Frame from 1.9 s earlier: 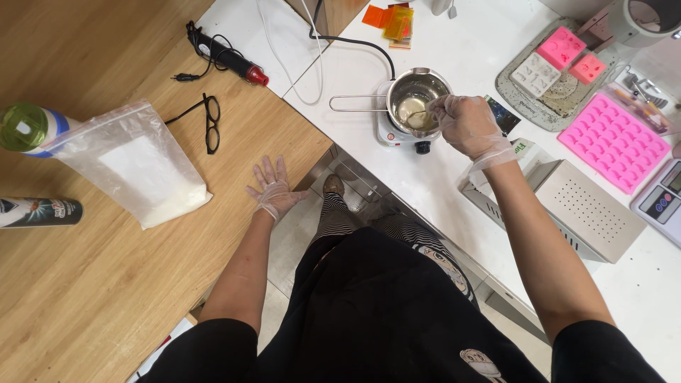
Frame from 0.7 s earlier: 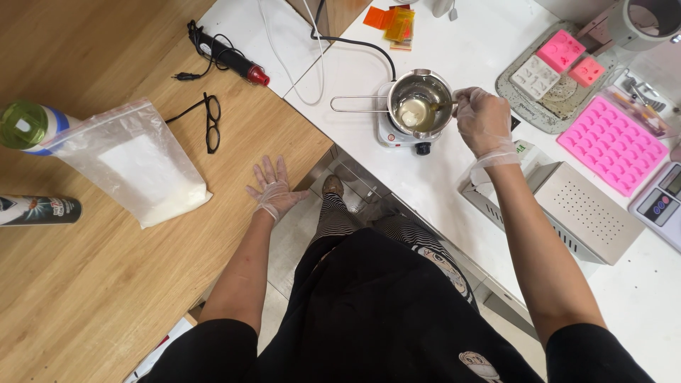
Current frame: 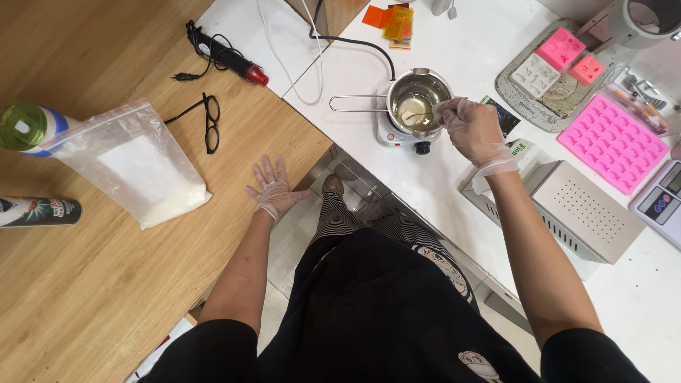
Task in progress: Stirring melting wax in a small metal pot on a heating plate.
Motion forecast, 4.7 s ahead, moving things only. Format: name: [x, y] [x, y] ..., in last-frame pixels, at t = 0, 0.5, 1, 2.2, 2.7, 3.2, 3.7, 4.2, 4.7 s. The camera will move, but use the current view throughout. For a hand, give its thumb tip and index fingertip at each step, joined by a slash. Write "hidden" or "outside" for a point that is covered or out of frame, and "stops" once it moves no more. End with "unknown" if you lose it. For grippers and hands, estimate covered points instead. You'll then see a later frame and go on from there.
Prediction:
small gold metal stirring spoon: [432, 115] [425, 111] [442, 101] [445, 102] [438, 114] [439, 118] [436, 110] [442, 92] [440, 106]
right hand: [445, 114]/[439, 115] [436, 118]/[435, 119] [451, 105]/[444, 106] [463, 88]/[457, 90] [465, 106]/[456, 108] [465, 102]/[454, 108] [468, 103]/[459, 101] [465, 85]/[456, 84] [456, 95]/[448, 101]

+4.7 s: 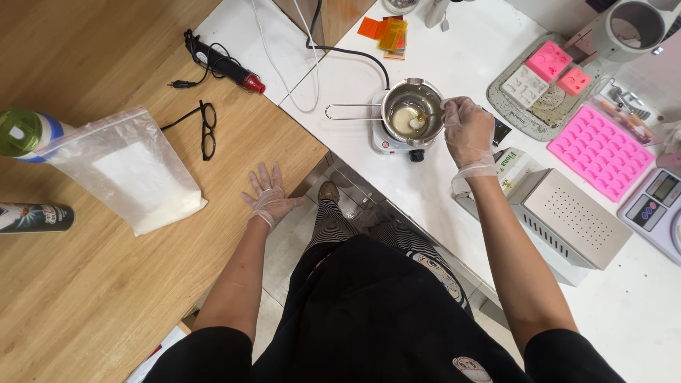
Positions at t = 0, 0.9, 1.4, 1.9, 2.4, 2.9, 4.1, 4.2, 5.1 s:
small gold metal stirring spoon: [435, 114] [427, 108] [417, 111] [414, 110] [417, 112] [417, 114] [420, 106] stops
right hand: [450, 104]/[443, 109] [434, 101]/[435, 106] [420, 101]/[420, 105] [415, 105]/[416, 107] [419, 107]/[419, 108] [419, 108]/[418, 108] [422, 99]/[421, 101] [429, 102]/[429, 104] [427, 107]/[425, 107]

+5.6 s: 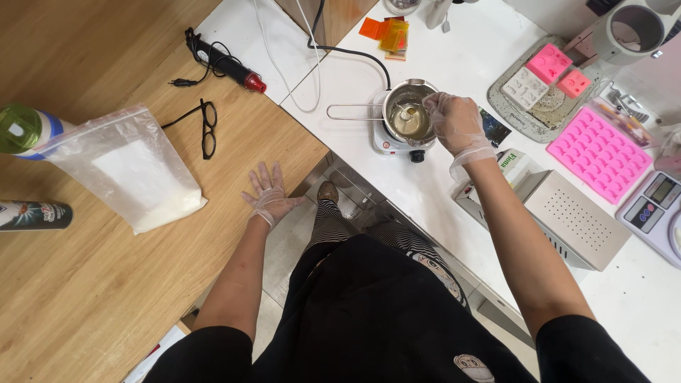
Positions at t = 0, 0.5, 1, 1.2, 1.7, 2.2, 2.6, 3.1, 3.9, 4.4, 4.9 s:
small gold metal stirring spoon: [420, 106] [420, 108] [422, 111] [423, 113] [420, 109] [434, 109] [443, 109] [433, 119] [422, 123] stops
left hand: [304, 199]/[274, 162] [305, 199]/[273, 163] [366, 125]/[356, 77] [369, 126]/[363, 103] [368, 121]/[364, 108] [367, 122]/[362, 106] [361, 114]/[349, 82] [294, 175]/[267, 155] [289, 185]/[267, 165] stops
right hand: [428, 108]/[425, 108] [425, 103]/[423, 106] [427, 109]/[426, 107] [427, 110]/[425, 107] [416, 112]/[413, 111] [440, 98]/[434, 103] [456, 101]/[448, 103] [456, 109]/[446, 112] [430, 122]/[428, 121] stops

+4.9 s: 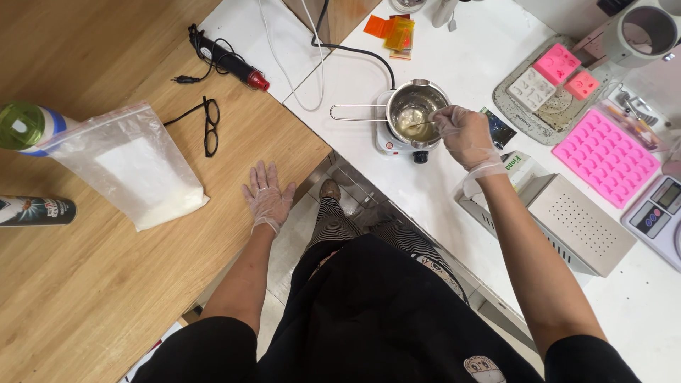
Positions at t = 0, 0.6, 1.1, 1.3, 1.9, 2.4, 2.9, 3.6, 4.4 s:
small gold metal stirring spoon: [428, 122] [428, 122] [429, 126] [430, 126] [430, 119] [427, 108] [436, 117] [443, 123] [437, 113]
right hand: [434, 120]/[433, 119] [438, 123]/[437, 122] [435, 125]/[434, 124] [434, 125]/[434, 125] [433, 120]/[433, 118] [432, 115]/[432, 111] [441, 119]/[441, 117] [458, 116]/[452, 117] [446, 113]/[443, 109]

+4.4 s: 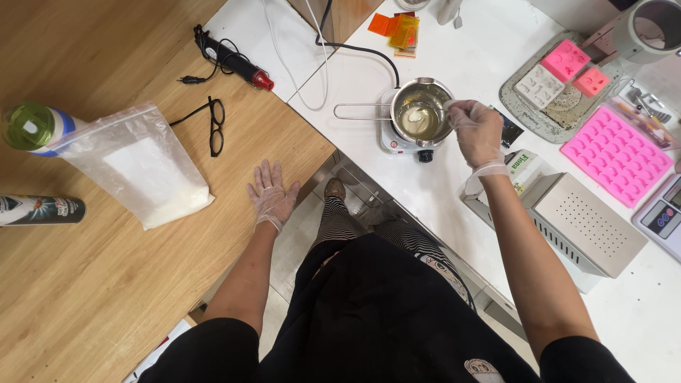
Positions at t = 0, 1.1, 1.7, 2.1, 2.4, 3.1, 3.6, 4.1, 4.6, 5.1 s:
small gold metal stirring spoon: [442, 111] [431, 123] [443, 110] [435, 119] [431, 117] [428, 120] [428, 124] [444, 125] [446, 117] [436, 114]
right hand: [451, 110]/[448, 106] [436, 123]/[437, 122] [453, 111]/[450, 110] [439, 122]/[441, 121] [439, 121]/[440, 119] [434, 125]/[435, 124] [429, 127]/[431, 126] [455, 120]/[450, 121] [467, 114]/[461, 113] [459, 112]/[453, 109]

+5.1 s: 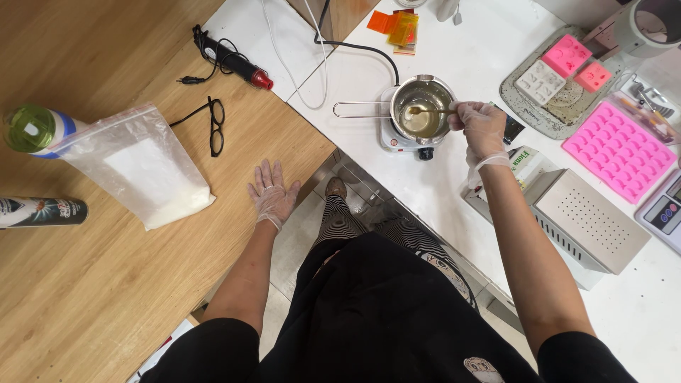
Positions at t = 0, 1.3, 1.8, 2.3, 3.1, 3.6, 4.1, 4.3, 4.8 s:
right hand: [458, 109]/[453, 106] [435, 118]/[432, 113] [432, 123]/[433, 122] [431, 120]/[430, 117] stops

